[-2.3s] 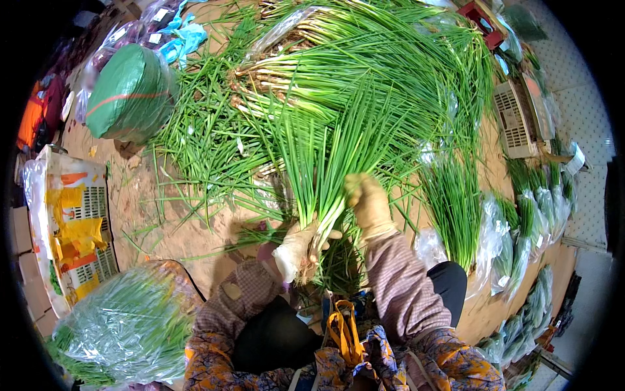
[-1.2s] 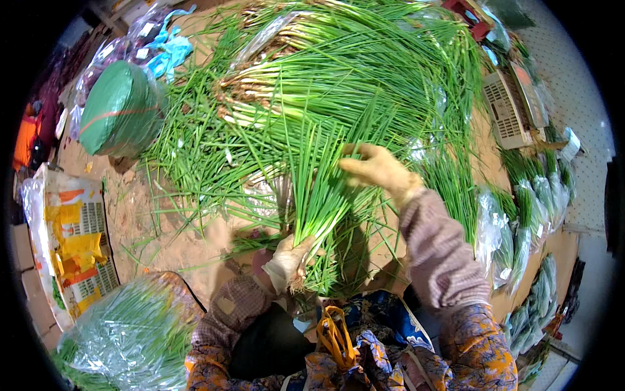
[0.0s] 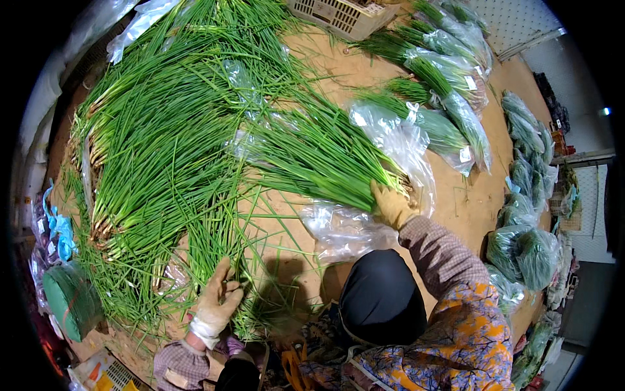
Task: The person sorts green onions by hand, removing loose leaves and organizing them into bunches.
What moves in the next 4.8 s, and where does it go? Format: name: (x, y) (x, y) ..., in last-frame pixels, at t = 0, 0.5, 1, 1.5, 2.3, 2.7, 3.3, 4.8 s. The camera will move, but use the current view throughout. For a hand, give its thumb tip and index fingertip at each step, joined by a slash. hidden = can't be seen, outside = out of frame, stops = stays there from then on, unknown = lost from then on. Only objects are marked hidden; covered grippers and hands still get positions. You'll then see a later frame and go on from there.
bunch of green onions: hidden hidden hidden hidden (218, 242) (130, 297) (154, 204) (141, 238)
left hand: (239, 294)/(224, 260) (217, 366)/(202, 340) (211, 354)/(197, 328) (209, 352)/(195, 333) (213, 280)/(205, 269) (133, 338)/(117, 327) (170, 287)/(146, 276) (172, 278)/(177, 271)
right hand: (377, 210)/(375, 180) (344, 145)/(348, 144) (343, 189)/(340, 183) (415, 146)/(418, 137) (223, 282)/(213, 272) (234, 274)/(234, 265) (196, 251)/(214, 240) (175, 281)/(179, 279)

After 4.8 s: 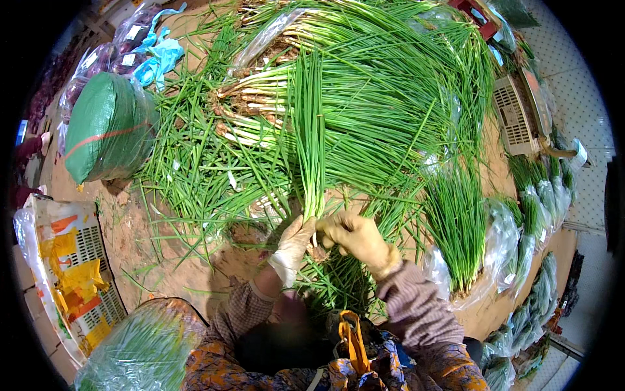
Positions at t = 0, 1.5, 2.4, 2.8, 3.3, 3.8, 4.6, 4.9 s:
bunch of green onions: (311, 156) (307, 155) (322, 153) (329, 161) (336, 163) (339, 160) (331, 161) (328, 164)
left hand: (312, 220)/(318, 216) (311, 224)/(314, 208) (318, 226)/(310, 213) (341, 242)/(333, 218) (317, 221)/(332, 224) (338, 246)/(328, 222) (336, 243)/(336, 226) (329, 235)/(327, 221)
right hand: (327, 230)/(324, 228) (349, 259)/(352, 262) (327, 206)/(329, 207) (364, 270)/(361, 275) (338, 195)/(340, 182) (340, 230)/(347, 220) (333, 203)/(338, 200) (335, 288)/(329, 286)

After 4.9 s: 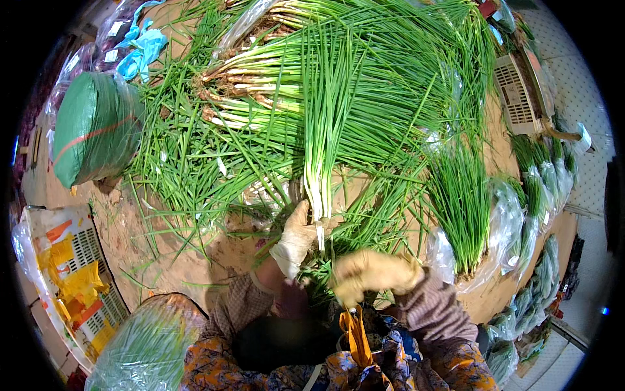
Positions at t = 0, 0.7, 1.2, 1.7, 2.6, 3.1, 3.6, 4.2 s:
bunch of green onions: (321, 142) (324, 139) (331, 145) (335, 147) (331, 149) (330, 155) (328, 157) (343, 162)
left hand: (326, 219)/(323, 203) (330, 231)/(324, 192) (332, 219)/(334, 212) (329, 209)/(331, 205) (320, 210)/(317, 205) (330, 213)/(328, 206) (328, 209)/(334, 202) (328, 238)/(338, 243)
right hand: (334, 279)/(328, 276) (342, 240)/(342, 242) (336, 211)/(337, 213) (329, 193)/(339, 187) (314, 204)/(322, 203) (339, 191)/(350, 188) (334, 207)/(336, 208) (406, 163)/(401, 154)

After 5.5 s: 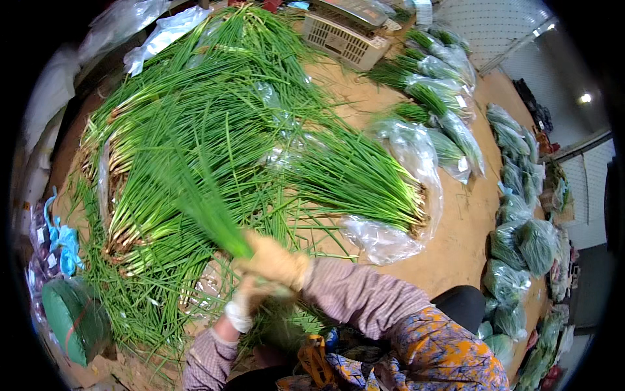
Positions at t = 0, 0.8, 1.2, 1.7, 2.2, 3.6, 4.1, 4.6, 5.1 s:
bunch of green onions: (210, 215) (334, 176) hidden hidden hidden hidden hidden hidden hidden
bunch of green onions: hidden (173, 239) (177, 250) (33, 271) (151, 252) (185, 248) (186, 248) (181, 250) (178, 255)
left hand: (279, 287)/(287, 282) (138, 277)/(130, 253) (152, 286)/(148, 276) (71, 312)/(66, 290) (182, 271)/(194, 257) (227, 291)/(227, 284) (227, 291)/(227, 286) (215, 291)/(215, 284) (212, 292)/(214, 285)
right hand: (239, 263)/(239, 228) (335, 222)/(326, 207) (293, 249)/(284, 236) (272, 262)/(260, 247) (246, 267)/(241, 257) (200, 265)/(207, 259) (198, 275)/(208, 267) (197, 263)/(205, 267) (198, 278)/(203, 273)

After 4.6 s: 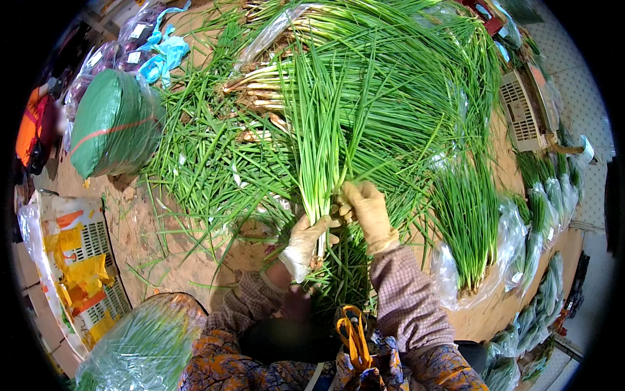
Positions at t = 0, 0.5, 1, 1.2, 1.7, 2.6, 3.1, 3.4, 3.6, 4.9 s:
bunch of green onions: (316, 156) (313, 160) (313, 161) (314, 162) (319, 158) (331, 151) (317, 164) (300, 166) (300, 173) (292, 169)
left hand: (327, 219)/(329, 213) (324, 218)/(328, 213) (313, 212)/(320, 209) (313, 214)/(321, 207) (317, 219)/(322, 207) (321, 222)/(322, 202) (324, 218)/(321, 212) (305, 211)/(308, 207) stops
right hand: (343, 185)/(342, 193) (331, 199)/(337, 197) (328, 199)/(337, 197) (323, 202)/(332, 198) (317, 203)/(326, 200) (313, 205)/(329, 204) (335, 186)/(352, 172) (340, 235)/(343, 240) (342, 234)/(348, 225) (320, 201)/(318, 190)

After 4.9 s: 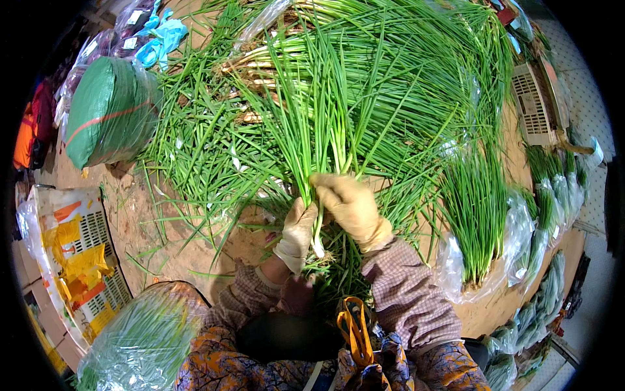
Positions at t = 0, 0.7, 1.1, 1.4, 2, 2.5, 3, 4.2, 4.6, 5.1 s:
bunch of green onions: (301, 152) (316, 156) (309, 157) (303, 155) (302, 156) (327, 167) (334, 164) (380, 218) (480, 217) hidden
small clump of green onions: (342, 147) (342, 147) (342, 147) (342, 147) (342, 147) hidden hidden (342, 123) (338, 125) (352, 139)
left hand: (313, 199)/(320, 194) (327, 203)/(328, 198) (322, 204)/(326, 199) (315, 203)/(326, 202) (322, 211)/(332, 201) (339, 230)/(341, 223) (330, 237)/(336, 228) (382, 166)/(380, 159) (313, 155)/(320, 153) (348, 176)/(340, 172)
right hand: (330, 186)/(329, 174) (332, 183)/(328, 186) (342, 175)/(334, 181) (329, 190)/(327, 187) (360, 205)/(362, 201) (346, 162)/(356, 166) (386, 153)/(387, 154) (392, 250)/(392, 236) (501, 244)/(511, 231) (374, 202)/(372, 187)

